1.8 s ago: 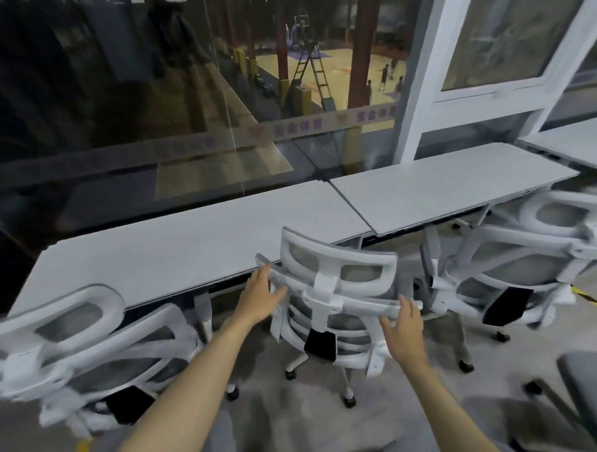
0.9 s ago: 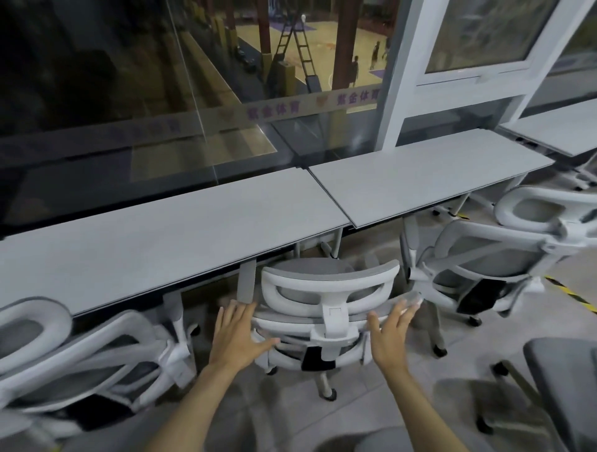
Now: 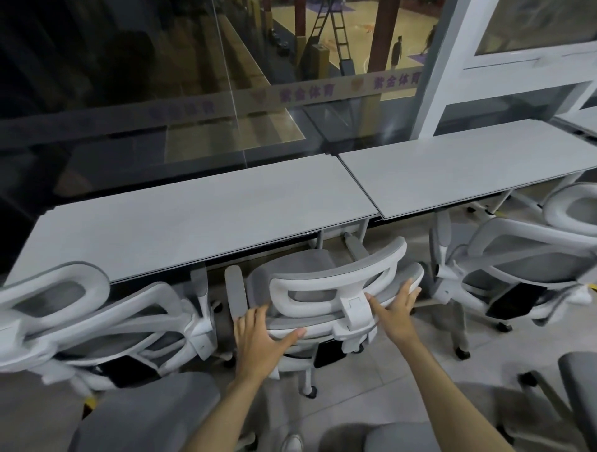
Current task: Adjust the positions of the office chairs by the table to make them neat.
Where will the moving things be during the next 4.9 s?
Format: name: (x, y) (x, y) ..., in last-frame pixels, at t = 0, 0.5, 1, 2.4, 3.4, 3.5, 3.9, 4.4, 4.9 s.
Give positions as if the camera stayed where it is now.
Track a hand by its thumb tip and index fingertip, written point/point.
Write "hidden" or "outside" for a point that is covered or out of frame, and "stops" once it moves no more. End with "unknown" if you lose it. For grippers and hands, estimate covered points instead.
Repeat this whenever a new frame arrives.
white office chair with grey mesh: (322, 312) (299, 291) (294, 280) (298, 285) stops
left hand: (302, 329)/(270, 303) (265, 289)/(238, 272) (258, 273)/(234, 257) (261, 277)/(244, 267) (216, 289)/(216, 276) (221, 286)/(221, 274) (228, 281)/(217, 266) (219, 286)/(214, 271) (198, 337)/(201, 317)
right hand: (364, 298)/(406, 280) (324, 267)/(365, 252) (316, 251)/(356, 237) (319, 249)/(357, 237) (202, 261)/(204, 233) (203, 261)/(206, 233) (204, 260)/(211, 231) (199, 267)/(203, 239) (230, 339)/(234, 298)

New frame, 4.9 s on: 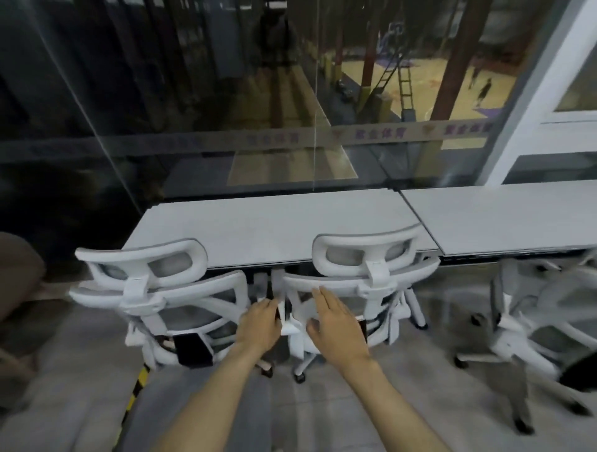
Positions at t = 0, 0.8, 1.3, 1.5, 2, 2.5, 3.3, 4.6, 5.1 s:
left hand: (275, 318)/(278, 303) outside unknown
right hand: (310, 319)/(316, 286) outside unknown

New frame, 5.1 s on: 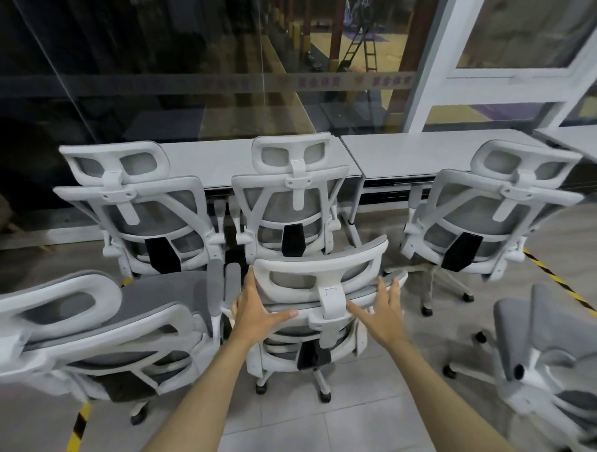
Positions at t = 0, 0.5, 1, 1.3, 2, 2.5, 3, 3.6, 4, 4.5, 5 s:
white office chair with grey mesh: (312, 312) (324, 323) (248, 299) stops
white office chair with grey mesh: (480, 219) (480, 219) (480, 219) (480, 219) (482, 217) (478, 222) (465, 215) (437, 202) (440, 202) stops
left hand: (299, 310)/(250, 267) (344, 329)/(324, 305) (492, 301)/(479, 287) (495, 244)/(483, 234) (496, 174)/(472, 162) (493, 174)/(470, 171) (501, 177)/(469, 162) (460, 156)/(436, 148) (466, 155)/(442, 147) (475, 165)/(454, 157) (508, 202)/(501, 197)
right hand: (347, 301)/(380, 276) (428, 331)/(442, 306) (543, 319)/(542, 298) (544, 268)/(544, 255) (556, 184)/(581, 190) (543, 185)/(574, 185) (530, 172)/(549, 171) (492, 158)/(509, 158) (496, 155)/(515, 152) (515, 163)/(516, 161) (563, 203)/(557, 205)

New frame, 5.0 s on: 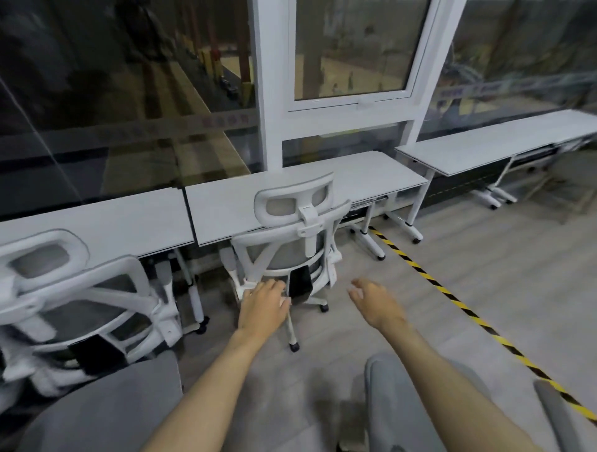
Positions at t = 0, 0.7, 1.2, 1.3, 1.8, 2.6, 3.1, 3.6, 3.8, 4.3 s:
white office chair with grey mesh: (424, 410) (424, 410) outside outside outside outside (436, 415) (454, 420) (457, 430) (436, 410)
left hand: (287, 300)/(283, 291) outside outside outside outside outside/(399, 427) (426, 444)/(350, 398) outside/(359, 407) outside/(361, 422) (422, 439)/(346, 396)
right hand: (351, 288)/(352, 285) outside/(590, 422) outside outside outside (552, 451)/(573, 415) (495, 384)/(492, 352) (503, 385)/(498, 357) (504, 401)/(501, 369) (498, 377)/(486, 348)

